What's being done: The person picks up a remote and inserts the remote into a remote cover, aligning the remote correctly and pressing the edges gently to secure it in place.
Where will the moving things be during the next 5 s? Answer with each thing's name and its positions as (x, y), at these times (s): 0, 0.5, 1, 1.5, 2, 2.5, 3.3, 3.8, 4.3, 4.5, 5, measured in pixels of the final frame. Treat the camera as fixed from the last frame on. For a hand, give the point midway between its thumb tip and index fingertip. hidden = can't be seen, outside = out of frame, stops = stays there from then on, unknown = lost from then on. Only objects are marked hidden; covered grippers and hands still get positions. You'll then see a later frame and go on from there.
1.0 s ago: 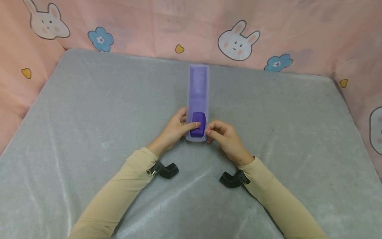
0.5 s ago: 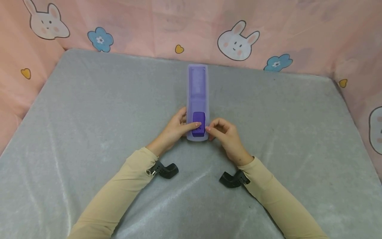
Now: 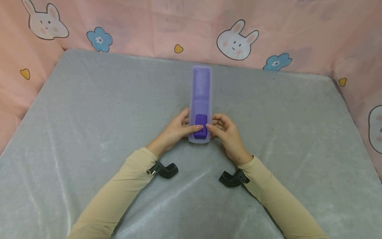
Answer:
remote in translucent purple cover: (201, 104) (203, 106) (202, 106) (203, 105) (205, 106) (205, 107) (203, 107) (201, 109) (198, 111) (197, 112) (195, 111)

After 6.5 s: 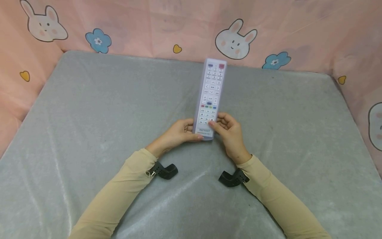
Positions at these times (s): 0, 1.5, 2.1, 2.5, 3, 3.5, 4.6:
remote in translucent purple cover: (209, 100) (203, 102) (202, 104) (201, 106) (201, 107) stops
left hand: (208, 132) (207, 126) (204, 125) (201, 124) (199, 123) (199, 123) (199, 127)

